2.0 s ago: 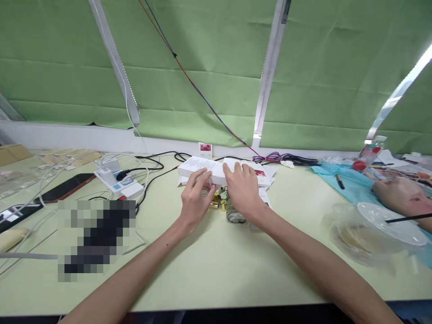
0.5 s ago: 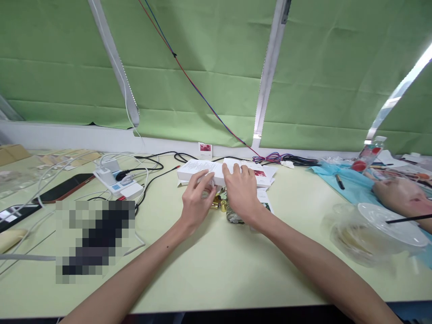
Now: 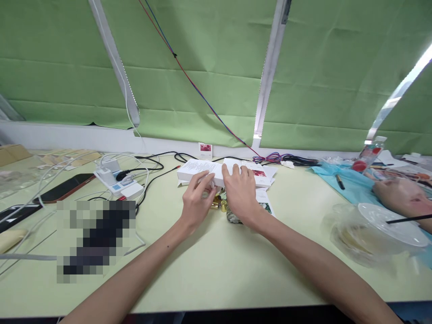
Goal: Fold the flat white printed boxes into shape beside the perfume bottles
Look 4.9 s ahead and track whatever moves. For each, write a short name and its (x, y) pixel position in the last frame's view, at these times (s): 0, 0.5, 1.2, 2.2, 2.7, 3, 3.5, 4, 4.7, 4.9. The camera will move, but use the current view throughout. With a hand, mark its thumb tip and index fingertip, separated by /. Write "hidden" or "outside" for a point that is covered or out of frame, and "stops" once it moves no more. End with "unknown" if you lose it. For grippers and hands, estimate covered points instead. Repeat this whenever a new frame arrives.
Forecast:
left hand: (212, 185)/(215, 177) (211, 184)/(216, 177) (209, 181)/(210, 173) (206, 178)/(203, 168) (206, 179)/(201, 167) (206, 179)/(202, 167) (207, 179)/(200, 167) (207, 179)/(201, 168) (205, 180)/(202, 168) (203, 180)/(202, 167)
right hand: (233, 184)/(226, 166) (232, 186)/(225, 164) (230, 183)/(219, 163) (226, 173)/(212, 168) (225, 174)/(213, 170) stops

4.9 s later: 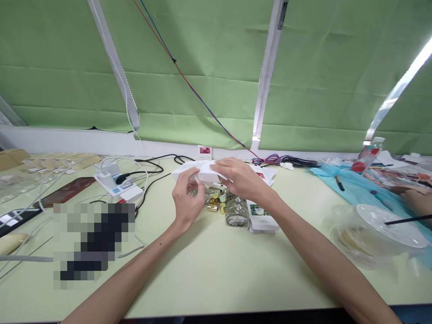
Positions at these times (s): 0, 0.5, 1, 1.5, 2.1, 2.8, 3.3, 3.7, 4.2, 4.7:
left hand: (201, 182)/(201, 170) (200, 179)/(201, 170) (201, 179)/(200, 170) (201, 179)/(199, 167) (201, 179)/(193, 167) (188, 170)/(181, 167) (190, 168)/(183, 165) stops
right hand: (221, 178)/(208, 174) (222, 179)/(209, 174) (223, 177)/(209, 172) (221, 177)/(209, 170) (225, 172)/(220, 170) (232, 166)/(233, 167) (231, 165)/(233, 168) (232, 156)/(231, 169) (236, 154)/(227, 165) (236, 156)/(226, 156)

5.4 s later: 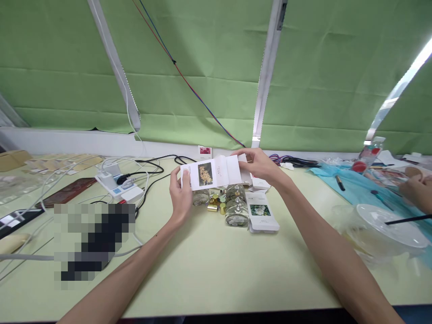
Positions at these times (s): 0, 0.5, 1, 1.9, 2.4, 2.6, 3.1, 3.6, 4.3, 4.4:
left hand: (187, 169)/(185, 167) (187, 170)/(185, 167) (189, 170)/(187, 168) (192, 171)/(189, 170) (192, 171)/(189, 170) (191, 172)/(189, 170) (192, 172)/(190, 171) (192, 172)/(190, 171) (192, 172)/(192, 173) (193, 172)/(192, 173)

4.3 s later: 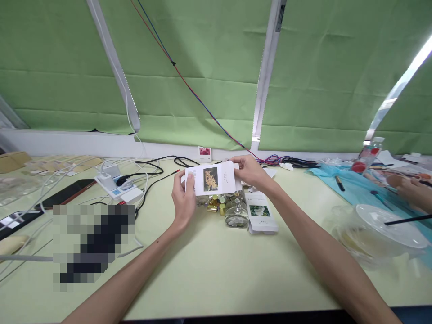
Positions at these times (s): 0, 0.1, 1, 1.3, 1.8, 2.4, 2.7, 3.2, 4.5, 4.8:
left hand: (192, 173)/(192, 174) (192, 173)/(192, 174) (196, 173)/(198, 178) (197, 174)/(199, 180) (199, 174)/(200, 184) (199, 174)/(199, 186) (199, 174)/(200, 186) (200, 175)/(202, 184) (205, 178)/(203, 183) (204, 178)/(206, 184)
right hand: (220, 170)/(221, 169) (220, 170)/(221, 169) (219, 171)/(221, 171) (218, 172)/(221, 174) (216, 173)/(222, 177) (214, 175)/(220, 181) (213, 174)/(220, 175) (214, 163)/(218, 174) (216, 162)/(219, 166) (214, 162)/(221, 170)

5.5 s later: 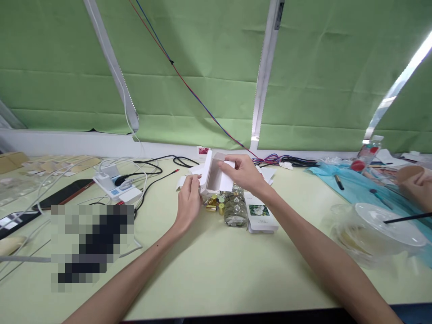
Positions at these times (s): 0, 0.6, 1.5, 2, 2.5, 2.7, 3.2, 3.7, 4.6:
white carton with yellow flower picture: (215, 174) (217, 176) (208, 185) (208, 185) (206, 183) (206, 182) (212, 179) (212, 179) (206, 185)
right hand: (218, 162)/(229, 173) (224, 164)/(217, 165) (213, 177)/(207, 173) (212, 178)/(206, 171) (212, 183)/(205, 171) (217, 179)/(207, 169) (223, 171)/(212, 163) (222, 172)/(211, 167) (213, 182)/(200, 175)

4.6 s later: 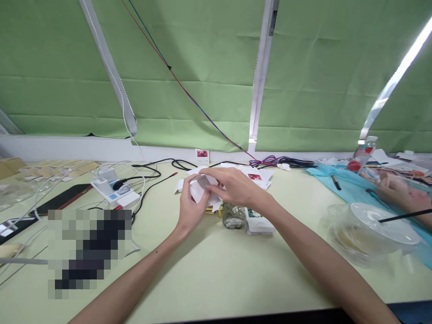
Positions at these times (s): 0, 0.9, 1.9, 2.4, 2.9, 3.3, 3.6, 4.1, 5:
white carton with yellow flower picture: (205, 188) (209, 183) (228, 192) (233, 185) (277, 191) (279, 203) (281, 210) (282, 214) (281, 217)
left hand: (209, 187)/(202, 177) (201, 188)/(195, 177) (221, 201)/(216, 184) (222, 207)/(219, 188) (219, 199)/(219, 191) (220, 200)/(222, 193) (220, 200)/(222, 194) (221, 201)/(222, 194) (222, 203)/(224, 197)
right hand: (211, 185)/(198, 178) (217, 170)/(219, 169) (213, 165)/(217, 170) (234, 164)/(233, 164) (278, 178)/(274, 175) (280, 191)/(277, 191) (278, 193)/(277, 195) (274, 195)/(277, 195) (256, 197)/(253, 198)

